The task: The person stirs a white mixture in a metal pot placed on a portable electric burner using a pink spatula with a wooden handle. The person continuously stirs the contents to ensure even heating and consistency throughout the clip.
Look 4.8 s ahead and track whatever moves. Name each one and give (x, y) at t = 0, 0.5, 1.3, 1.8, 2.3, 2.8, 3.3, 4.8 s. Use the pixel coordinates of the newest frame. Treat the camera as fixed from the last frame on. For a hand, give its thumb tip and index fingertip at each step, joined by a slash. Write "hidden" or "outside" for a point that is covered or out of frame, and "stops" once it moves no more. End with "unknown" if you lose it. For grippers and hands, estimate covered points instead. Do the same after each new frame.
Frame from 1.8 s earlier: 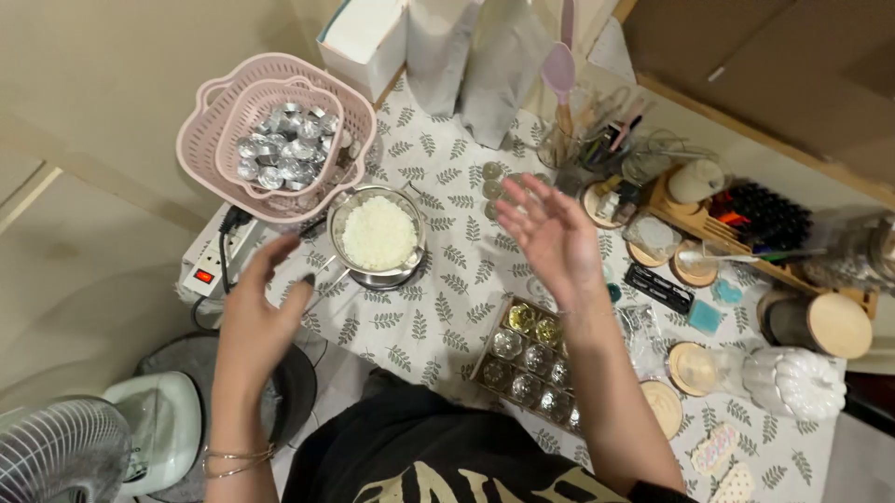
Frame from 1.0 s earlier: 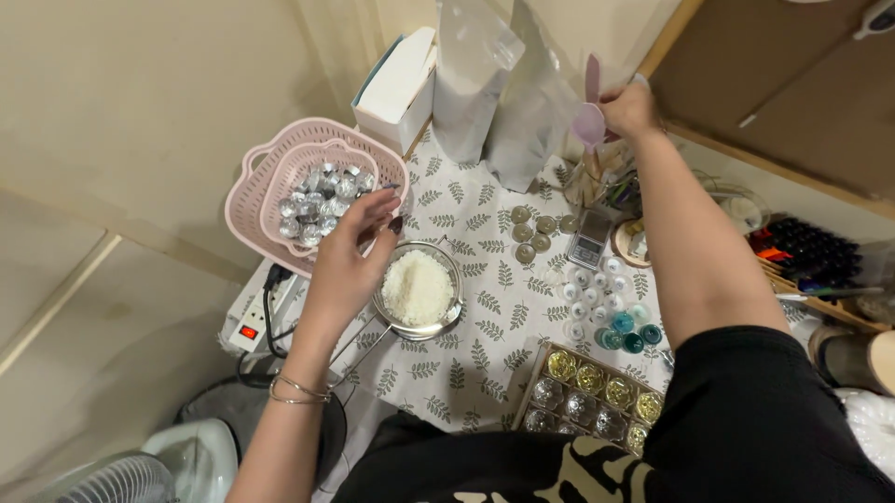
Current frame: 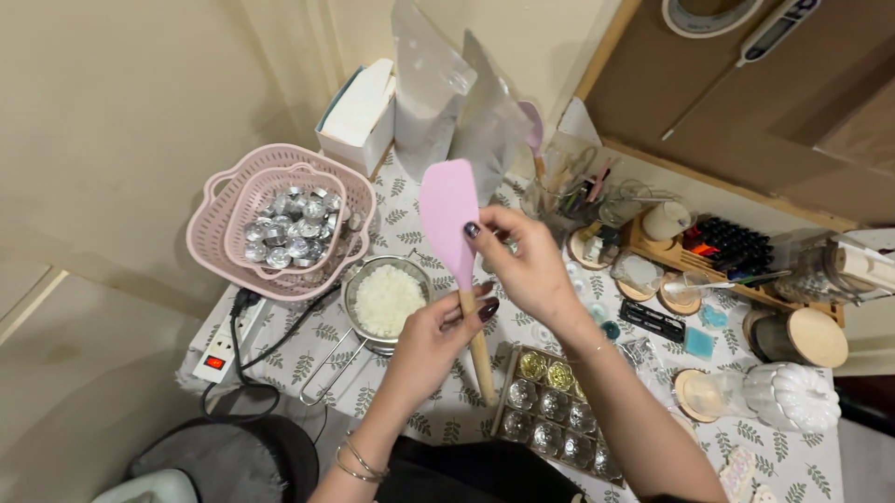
pink spatula with wooden handle: (466, 284) (478, 327) (469, 298) (452, 268) (443, 276) (438, 278) (468, 276) (479, 282)
small metal pot with wire handle: (387, 299) (387, 299) (387, 299) (407, 283) (403, 279) (403, 280) (406, 282) (412, 282)
left hand: (481, 315)/(487, 293) (470, 314)/(494, 308) (385, 344)/(355, 316) (392, 342)/(383, 360) (390, 335)/(379, 355) (390, 334)/(377, 356) (391, 333)/(371, 355) (375, 335)/(352, 347)
right hand: (473, 233)/(467, 232) (523, 295)/(513, 300) (485, 306)/(485, 297) (457, 265)/(462, 262) (450, 274)/(451, 272) (441, 271)/(442, 278) (474, 272)/(471, 274) (480, 287)/(475, 285)

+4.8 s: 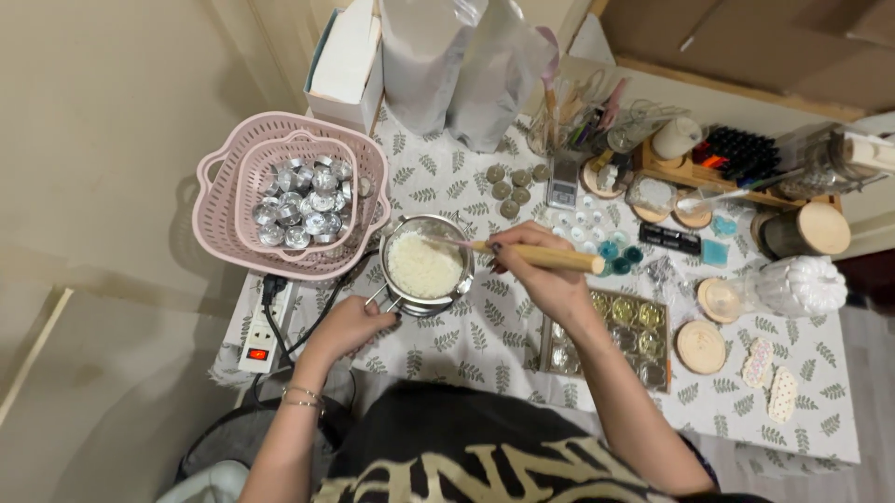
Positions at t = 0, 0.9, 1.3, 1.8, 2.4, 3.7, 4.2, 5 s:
pink spatula with wooden handle: (509, 251) (496, 259) (506, 256) (490, 264) (479, 279) (466, 261) (460, 258) (468, 268)
left hand: (389, 317)/(369, 334) (385, 318)/(358, 330) (385, 321)/(358, 335) (375, 318)/(348, 331) (378, 317)/(351, 331) stops
right hand: (497, 252)/(489, 250) (481, 258)/(479, 261) (490, 252)/(485, 253) (480, 260)/(472, 264) (467, 275)/(458, 277) (454, 257)/(452, 262) (445, 259)/(442, 258) (457, 257)/(457, 260)

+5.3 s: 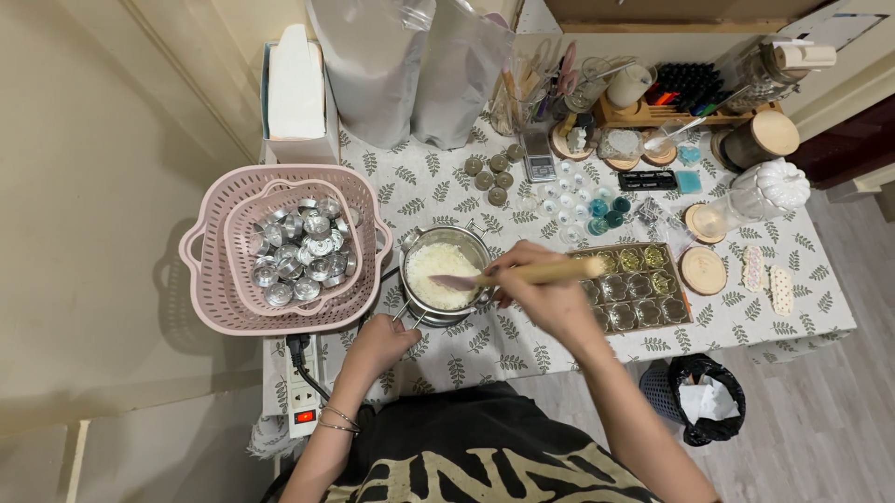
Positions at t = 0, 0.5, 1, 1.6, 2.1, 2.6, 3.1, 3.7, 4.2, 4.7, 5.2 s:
pink spatula with wooden handle: (515, 275) (510, 269) (523, 271) (525, 262) (511, 283) (509, 267) (506, 275) (523, 274) (516, 262) (519, 255) (506, 253)
right hand: (500, 275)/(491, 277) (496, 265)/(489, 266) (507, 264)/(496, 264) (510, 258)/(501, 255) (494, 280)/(486, 281) (498, 261)/(491, 261) (490, 273)/(484, 272) (505, 272)/(498, 275) (502, 258)/(495, 256) (503, 255)/(497, 255) (490, 255)/(481, 254)

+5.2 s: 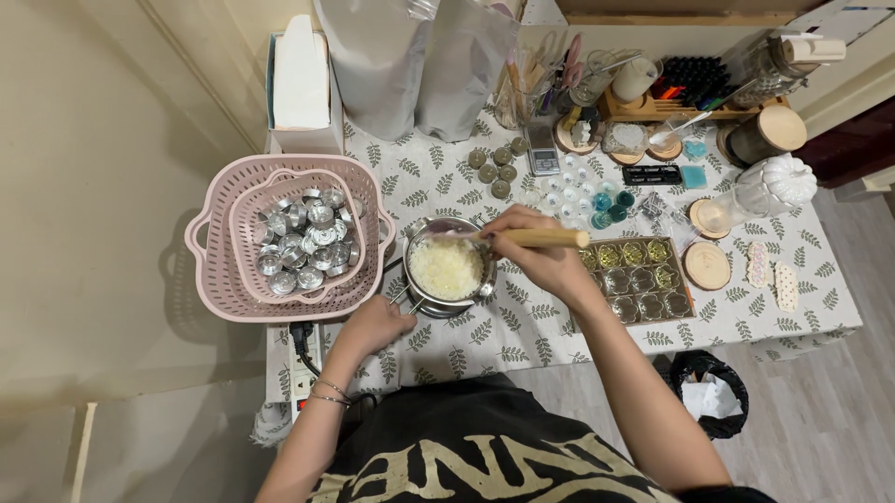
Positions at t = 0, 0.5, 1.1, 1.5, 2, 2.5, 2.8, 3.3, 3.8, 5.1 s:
pink spatula with wooden handle: (505, 238) (496, 237) (508, 231) (501, 239) (493, 230) (481, 247) (500, 235) (486, 247) (489, 252) (537, 243)
right hand: (489, 239)/(481, 238) (482, 244)/(469, 245) (499, 241)/(486, 244) (488, 248)/(473, 247) (478, 238)/(473, 236) (468, 252)/(464, 252) (485, 234)/(475, 235) (475, 252)/(467, 253) (472, 259)/(467, 259) (532, 231)/(523, 246)

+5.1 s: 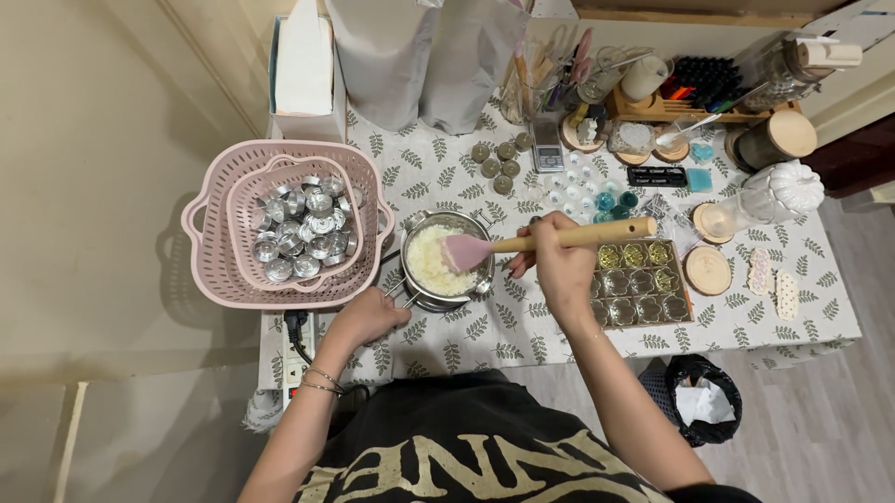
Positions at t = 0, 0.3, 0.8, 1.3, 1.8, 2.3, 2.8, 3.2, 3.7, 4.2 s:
pink spatula with wooden handle: (545, 240) (502, 256) (504, 255) (500, 238) (502, 236) (510, 228) (491, 241) (499, 239) (514, 234) (547, 230)
right hand: (540, 228)/(531, 243) (491, 244)/(495, 259) (492, 243)/(491, 256) (490, 229)/(483, 238) (495, 224)/(486, 236) (499, 218)/(493, 229) (486, 226)/(482, 238) (497, 223)/(490, 237) (506, 224)/(497, 237) (525, 227)/(529, 233)

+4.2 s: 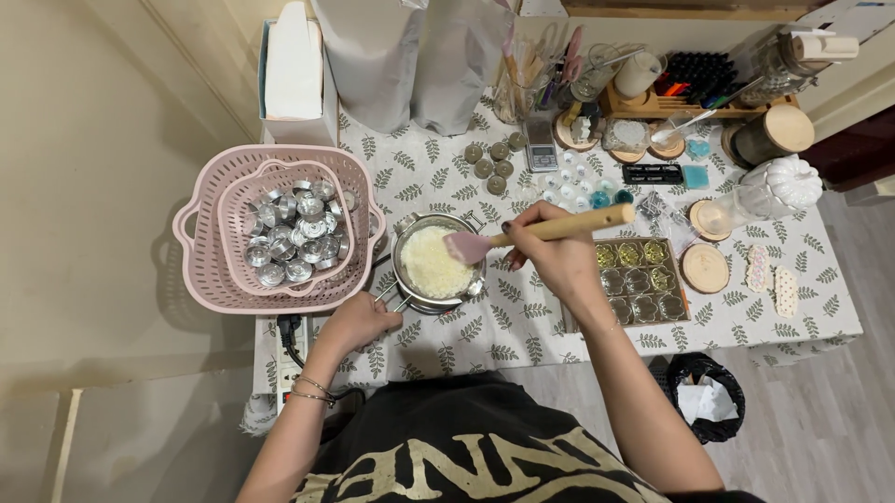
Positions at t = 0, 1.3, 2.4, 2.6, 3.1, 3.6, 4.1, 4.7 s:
pink spatula with wooden handle: (534, 233) (546, 252) (501, 276) (480, 288) (500, 275) (521, 266) (519, 260) (511, 268)
left hand: (399, 319)/(378, 333) (357, 286)/(363, 294) (360, 283)/(364, 296) (361, 285)/(364, 294) (360, 284)/(364, 296) stops
right hand: (513, 230)/(517, 237) (516, 251)/(515, 253) (480, 268)/(489, 272) (468, 278)/(474, 281) (479, 263)/(487, 267) (496, 260)/(497, 255) (494, 268)/(490, 265) (495, 282)/(485, 279)

